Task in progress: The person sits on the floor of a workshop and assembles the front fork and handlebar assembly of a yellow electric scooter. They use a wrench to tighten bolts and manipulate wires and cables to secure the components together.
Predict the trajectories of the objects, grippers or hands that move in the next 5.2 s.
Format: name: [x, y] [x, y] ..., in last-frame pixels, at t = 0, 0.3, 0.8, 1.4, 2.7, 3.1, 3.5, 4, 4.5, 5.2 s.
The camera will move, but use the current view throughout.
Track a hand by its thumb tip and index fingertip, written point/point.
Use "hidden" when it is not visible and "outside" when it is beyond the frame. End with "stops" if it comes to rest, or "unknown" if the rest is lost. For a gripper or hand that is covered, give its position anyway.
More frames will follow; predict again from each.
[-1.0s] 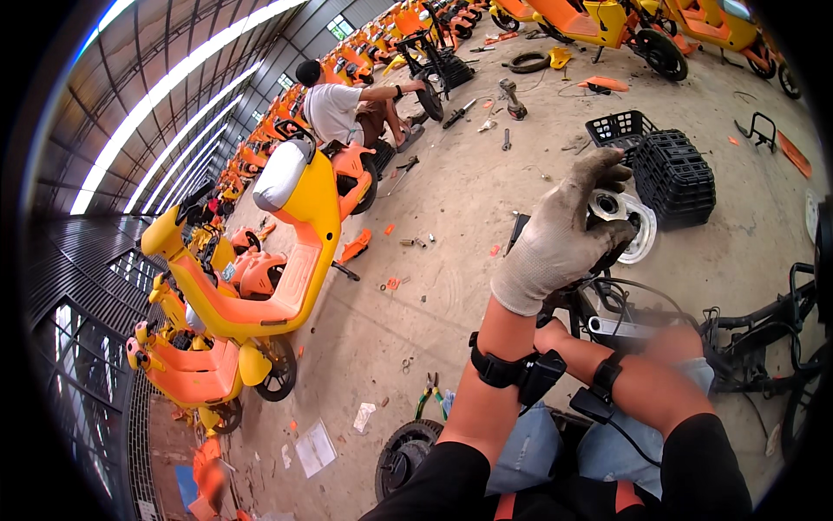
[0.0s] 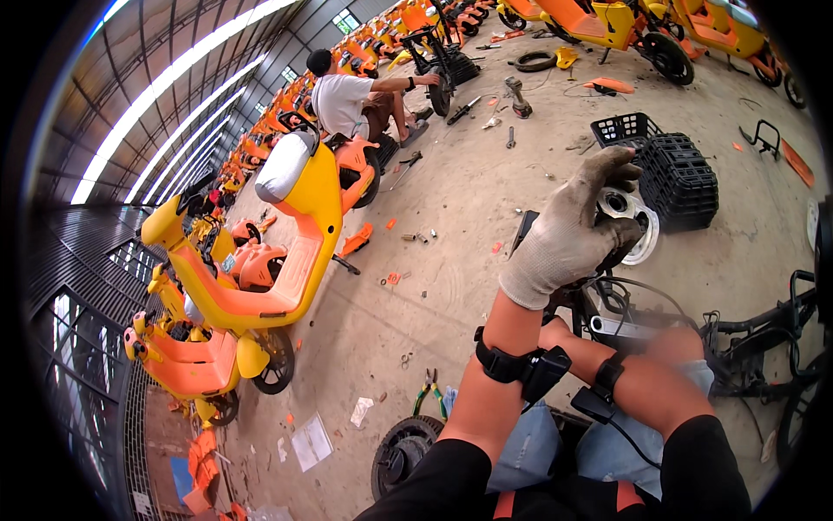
silver metal headset ring: [616, 203] [615, 204] [619, 201] [620, 202] [604, 178] [517, 167] [466, 207] [413, 244] [372, 282] [384, 293]
black scooter front fork: [554, 302] [555, 302] hidden hidden [554, 294] [549, 292] [550, 295] [560, 299] [583, 288] [613, 275]
left hand: [633, 238]/[625, 150] [633, 236]/[625, 151] [629, 233]/[623, 155] [635, 236]/[627, 156] [631, 209]/[585, 118] [531, 162]/[482, 127] [484, 185]/[456, 175] [420, 221]/[394, 220] [382, 258]/[351, 256] [393, 271]/[361, 261]
right hand: [522, 331]/[529, 338] [522, 331]/[530, 338] [517, 333]/[524, 337] [519, 323]/[513, 318] [526, 331]/[532, 336] [526, 329]/[532, 339] [525, 332]/[531, 336] [532, 329]/[537, 333] [535, 335]/[538, 339] [541, 348]/[545, 350]

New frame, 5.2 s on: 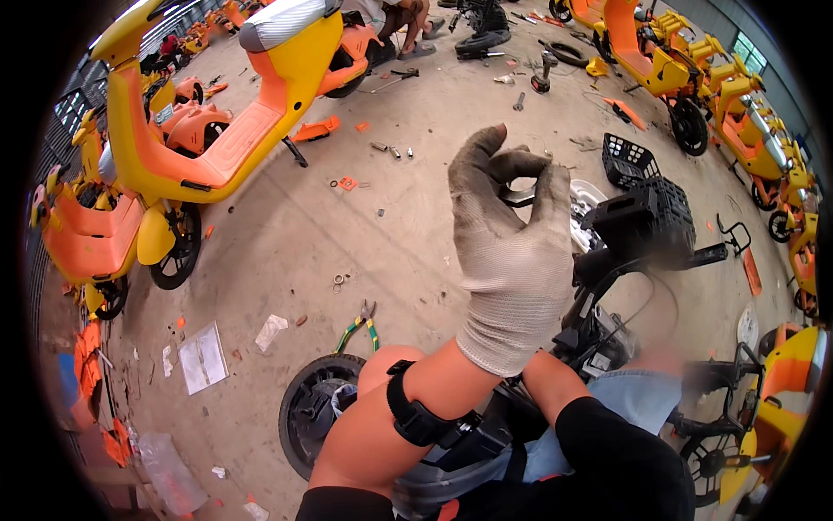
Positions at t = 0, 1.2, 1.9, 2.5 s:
black scooter front fork: [583, 271] [519, 289] [514, 290] [513, 292]
left hand: [559, 174]/[498, 133] [564, 183]/[512, 154] [562, 189]/[518, 165] [594, 201]/[549, 181]
right hand: [489, 313]/[491, 316] [486, 319]/[488, 321] [494, 328]/[501, 326] [508, 332]/[518, 328]

